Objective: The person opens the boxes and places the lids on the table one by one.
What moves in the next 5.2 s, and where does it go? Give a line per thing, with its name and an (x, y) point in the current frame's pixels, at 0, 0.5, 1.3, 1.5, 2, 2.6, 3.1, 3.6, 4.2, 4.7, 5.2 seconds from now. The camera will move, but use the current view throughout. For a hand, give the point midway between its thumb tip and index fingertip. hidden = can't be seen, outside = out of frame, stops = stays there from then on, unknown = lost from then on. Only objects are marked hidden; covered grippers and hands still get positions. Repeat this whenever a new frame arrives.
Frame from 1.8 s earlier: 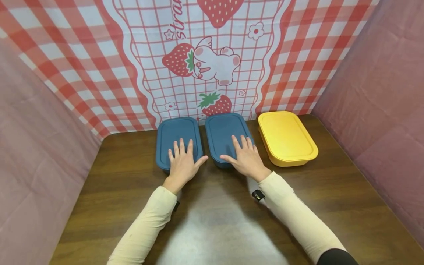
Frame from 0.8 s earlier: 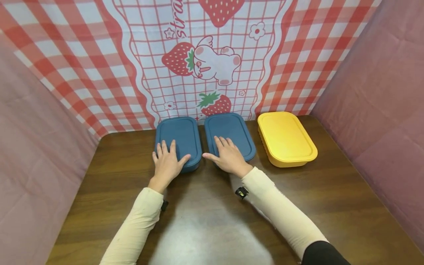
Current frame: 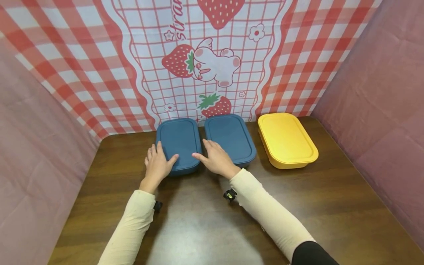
blue plastic lid: (179, 144) (179, 144) (179, 144) (179, 144) (178, 144) (179, 145) (179, 145) (175, 146) (169, 146) (164, 148) (161, 149)
blue plastic box: (180, 151) (180, 151) (180, 151) (180, 151) (179, 150) (179, 151) (179, 151) (176, 152) (170, 152) (164, 154) (162, 154)
left hand: (172, 147) (167, 148) (164, 150) (164, 150) (163, 151) (164, 151) (163, 152) (159, 152) (153, 153) (147, 155) (145, 155)
right hand: (203, 146) (198, 150) (200, 155) (201, 155) (201, 154) (202, 153) (202, 154) (197, 155) (192, 156) (186, 159) (184, 159)

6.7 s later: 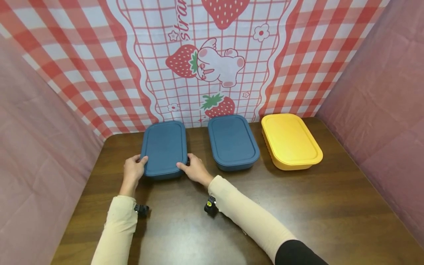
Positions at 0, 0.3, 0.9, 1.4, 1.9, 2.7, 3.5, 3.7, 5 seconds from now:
left hand: (148, 155) (148, 155) (148, 154) (148, 154) (149, 154) (166, 159) (177, 170) stops

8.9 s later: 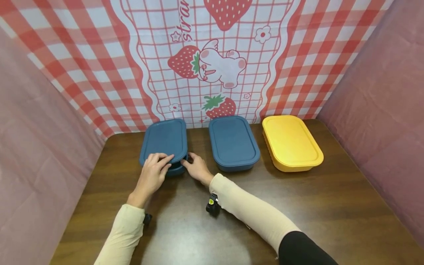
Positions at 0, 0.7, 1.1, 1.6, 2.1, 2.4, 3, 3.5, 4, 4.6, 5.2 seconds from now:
blue plastic lid: (164, 142) (164, 139) (162, 137) (161, 135) (158, 133) (155, 130) (142, 131) (132, 135) (129, 136) (127, 140) (128, 143)
left hand: (177, 160) (173, 155) (170, 153) (166, 150) (160, 148) (154, 147) (136, 146) (121, 147) (117, 148) (116, 150) (118, 152)

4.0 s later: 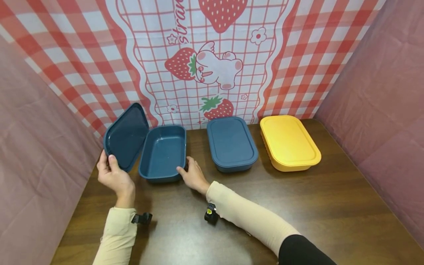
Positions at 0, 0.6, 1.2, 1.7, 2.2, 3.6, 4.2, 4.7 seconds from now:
blue plastic lid: (127, 138) (125, 142) (126, 145) (125, 146) (123, 146) (121, 150) (121, 153) (122, 155)
left hand: (115, 150) (114, 152) (116, 154) (115, 156) (113, 158) (111, 167) (108, 171) (108, 175)

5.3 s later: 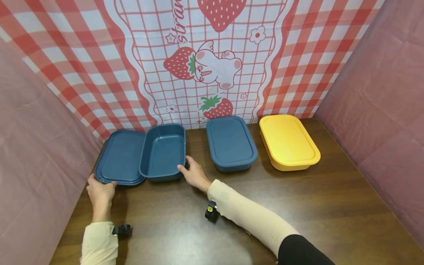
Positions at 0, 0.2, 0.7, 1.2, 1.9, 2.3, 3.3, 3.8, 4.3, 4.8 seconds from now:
blue plastic box: (163, 152) (163, 152) (163, 152) (163, 152) (163, 152) (163, 152) (160, 153) (155, 153) stops
left hand: (108, 178) (109, 179) (109, 180) (111, 182) (115, 187) (115, 185) (109, 183) (105, 181) (101, 182) (101, 180)
right hand: (186, 160) (186, 160) (186, 160) (185, 160) (185, 160) (185, 161) (180, 162) (176, 162) stops

